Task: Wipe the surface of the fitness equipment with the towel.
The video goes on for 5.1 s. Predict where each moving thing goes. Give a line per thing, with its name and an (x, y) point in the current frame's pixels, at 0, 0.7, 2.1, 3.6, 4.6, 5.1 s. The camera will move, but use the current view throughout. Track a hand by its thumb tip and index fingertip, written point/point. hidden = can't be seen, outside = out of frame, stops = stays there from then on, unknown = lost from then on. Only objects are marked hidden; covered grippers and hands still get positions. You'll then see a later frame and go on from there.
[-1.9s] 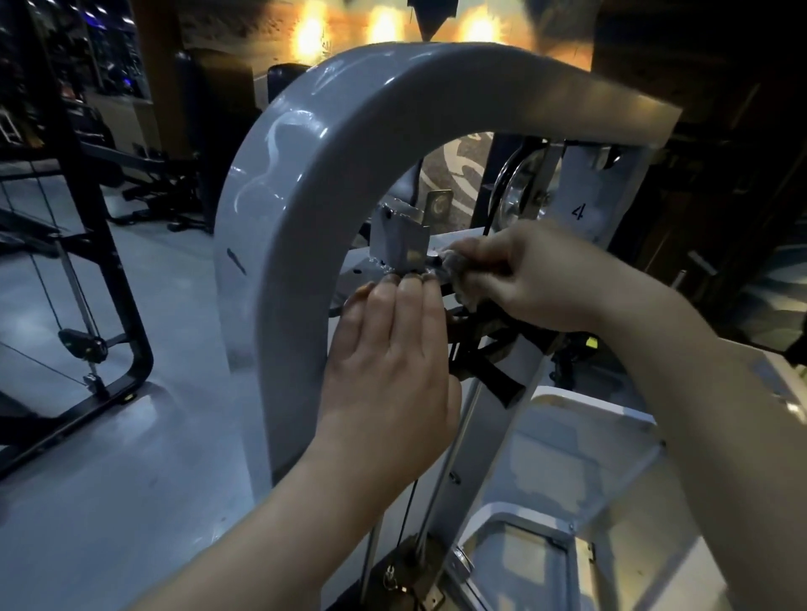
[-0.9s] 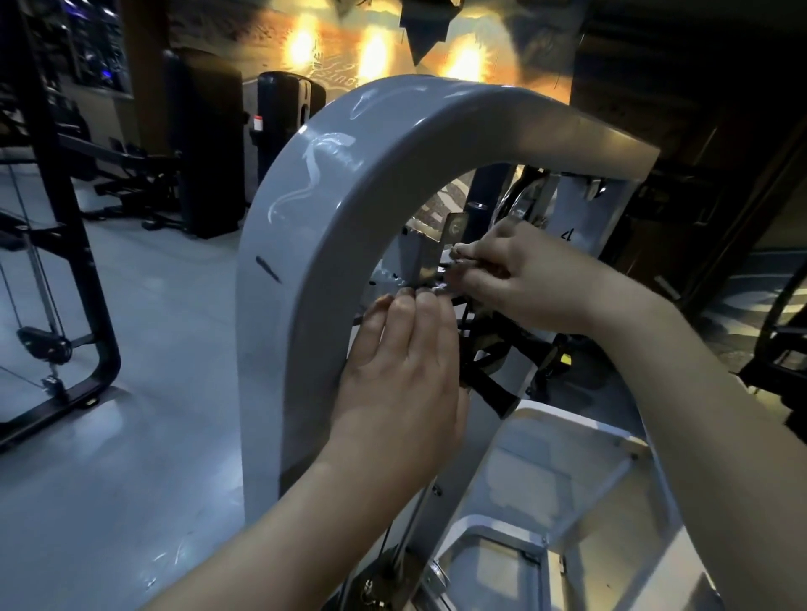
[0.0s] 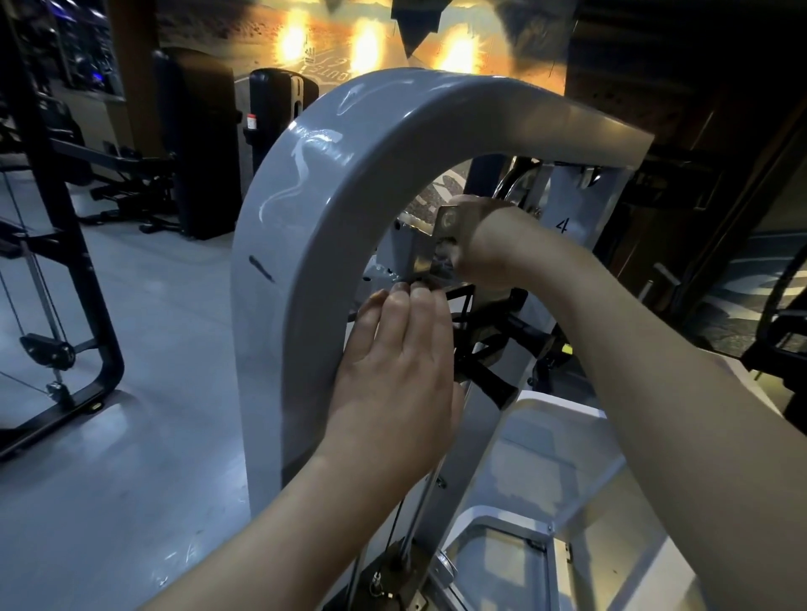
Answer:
small purple and grey towel: (444, 258) (444, 266) (542, 238) (537, 239) (543, 246) (576, 236)
left hand: (438, 377)/(412, 298) (441, 375)/(415, 296) (524, 325)/(494, 285) (511, 332)/(476, 277) stops
right hand: (444, 247)/(453, 245) (468, 256)/(448, 263) (562, 245)/(544, 236) (527, 225)/(528, 235) (564, 259)/(542, 241) (585, 236)/(570, 214)

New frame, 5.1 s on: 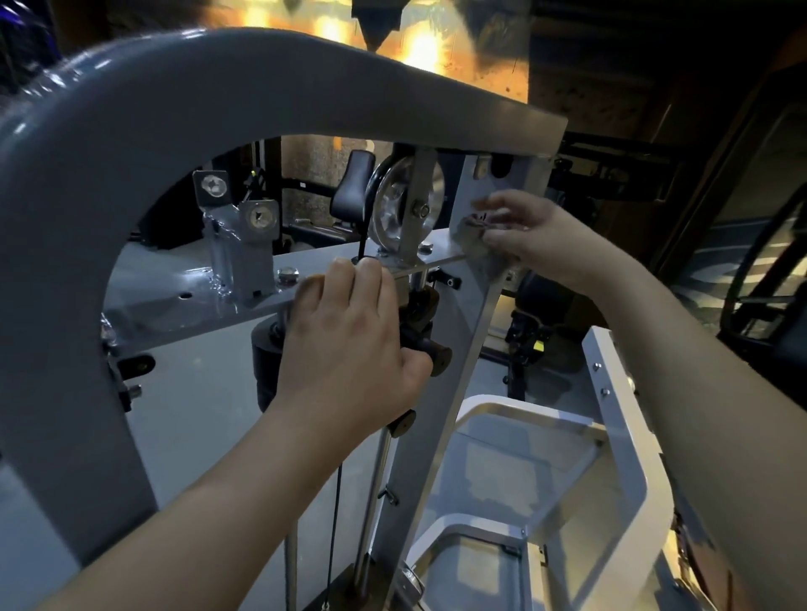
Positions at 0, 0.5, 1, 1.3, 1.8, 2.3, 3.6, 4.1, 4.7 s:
small purple and grey towel: (479, 233) (466, 237) (444, 242) (455, 257) (449, 241) (467, 285) outside outside outside
left hand: (399, 346)/(361, 290) (400, 348)/(366, 296) (398, 346)/(363, 291) (399, 347)/(363, 295) (397, 350)/(363, 291) (410, 341)/(391, 284) outside outside outside
right hand: (488, 233)/(472, 209) (471, 239)/(463, 225) (450, 237)/(446, 250) (470, 262)/(457, 263) (469, 236)/(450, 237) (461, 277)/(447, 272) outside outside outside

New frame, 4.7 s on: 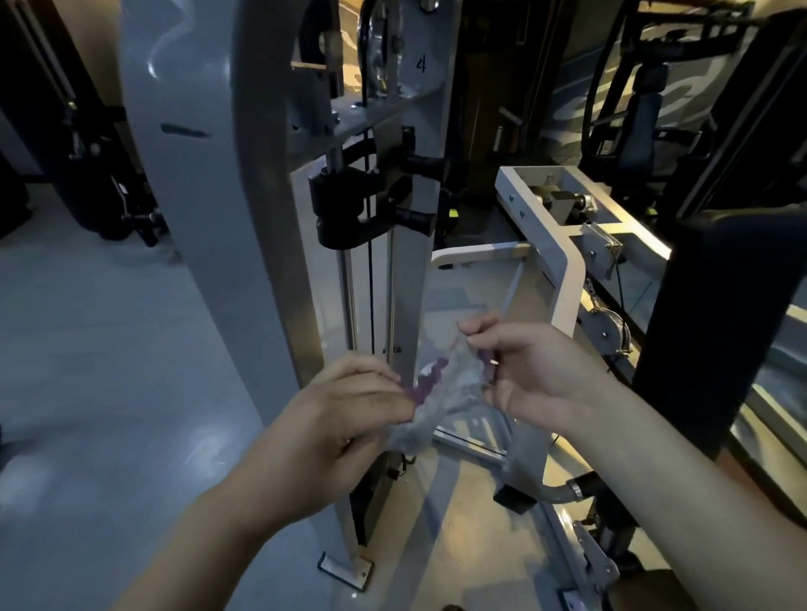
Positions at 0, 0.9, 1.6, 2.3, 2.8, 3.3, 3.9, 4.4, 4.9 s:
small purple and grey towel: (441, 391) (451, 348) (473, 336) (482, 310) (476, 315) (449, 231) (216, 67) (148, 32) (179, 22)
left hand: (378, 406)/(412, 418) (397, 374)/(398, 386) (428, 309)/(431, 305) (447, 285)/(455, 266) (458, 272)/(451, 297) (441, 163)/(472, 204) (52, 140)/(85, 139) (70, 125)/(121, 148) (66, 73)/(125, 86)
right hand: (465, 344)/(465, 326) (465, 304)/(465, 323) (496, 311)/(493, 269) (523, 296)/(513, 286) (495, 276)/(508, 290) (446, 216)/(449, 188) (217, 145)/(187, 90) (149, 110)/(128, 29) (149, 141)/(136, 34)

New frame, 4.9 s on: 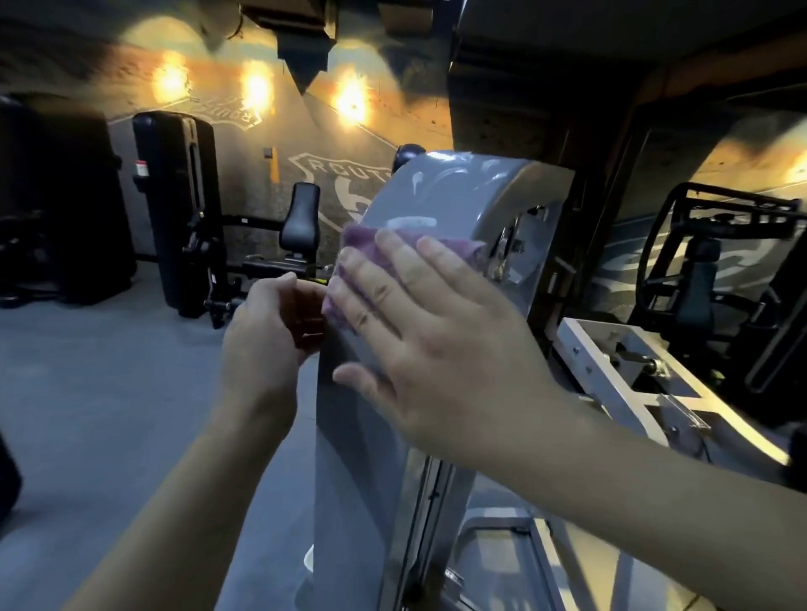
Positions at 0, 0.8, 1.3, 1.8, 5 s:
small purple and grey towel: (397, 265) (384, 267) (389, 205) (417, 220) (388, 140)
left hand: (288, 275)/(332, 293) (312, 242)/(341, 259) (325, 205)/(344, 207) (374, 158)/(391, 163) (365, 171)/(397, 176)
right hand: (349, 349)/(359, 265) (325, 335)/(362, 258) (329, 263)/(384, 202) (359, 285)/(431, 217) (383, 154)/(391, 128)

